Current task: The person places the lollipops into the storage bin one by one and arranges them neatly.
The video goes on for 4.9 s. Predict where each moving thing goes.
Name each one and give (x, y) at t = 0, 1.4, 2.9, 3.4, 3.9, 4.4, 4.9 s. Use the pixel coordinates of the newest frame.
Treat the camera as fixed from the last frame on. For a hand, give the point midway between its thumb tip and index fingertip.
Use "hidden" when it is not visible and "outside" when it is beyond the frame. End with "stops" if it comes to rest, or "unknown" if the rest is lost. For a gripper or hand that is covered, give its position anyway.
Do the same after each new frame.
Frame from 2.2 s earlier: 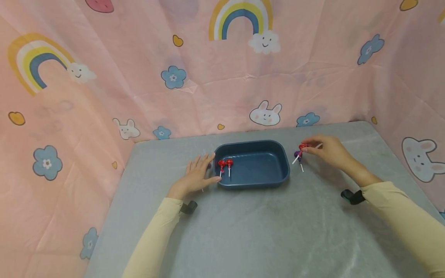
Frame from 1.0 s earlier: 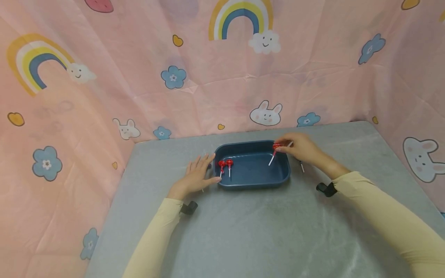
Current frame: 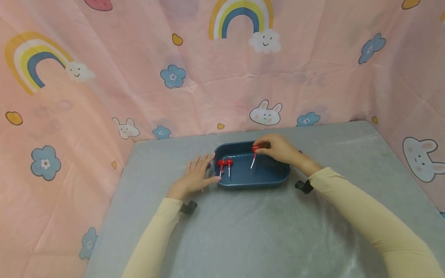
red lollipop: (254, 153) (242, 162) (238, 164) stops
right hand: (261, 149) (246, 158) (242, 161) stops

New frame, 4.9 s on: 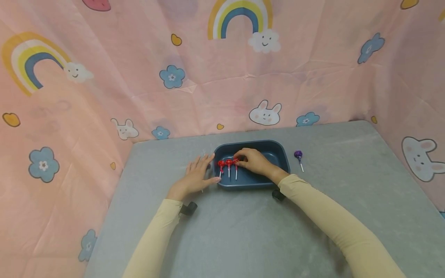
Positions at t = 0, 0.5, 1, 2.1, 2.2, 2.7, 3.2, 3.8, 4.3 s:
right hand: (241, 161) (242, 160) (249, 154) (276, 140) (279, 139) (293, 138) (303, 143) (303, 149) (303, 151)

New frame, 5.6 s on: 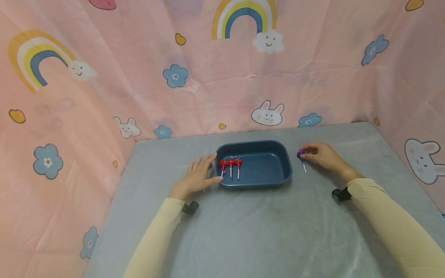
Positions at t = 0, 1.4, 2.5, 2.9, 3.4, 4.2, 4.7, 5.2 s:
dark purple lollipop: (301, 158) (294, 150) (271, 150) (261, 151) (254, 154) (248, 158) (247, 162) (246, 163)
right hand: (305, 152) (297, 146) (275, 148) (266, 148) (258, 150) (252, 155) (252, 158) (251, 159)

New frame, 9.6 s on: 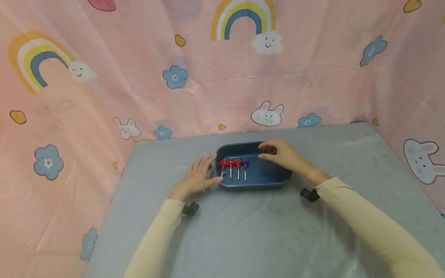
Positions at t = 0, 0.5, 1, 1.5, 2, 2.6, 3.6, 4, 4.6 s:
right hand: (265, 153) (279, 150) (286, 156) (289, 161) stops

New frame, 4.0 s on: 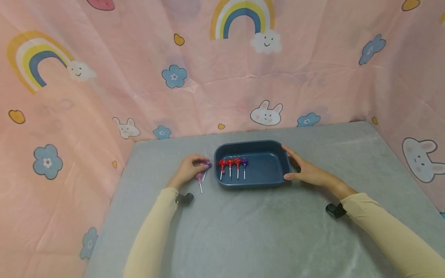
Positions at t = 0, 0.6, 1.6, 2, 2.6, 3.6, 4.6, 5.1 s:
purple lollipop: (207, 167) (207, 164) (210, 153) (215, 150) (224, 148) (240, 148) (249, 153) (252, 157)
left hand: (216, 164) (215, 161) (218, 149) (223, 146) (232, 143) (248, 144) (257, 149) (259, 152)

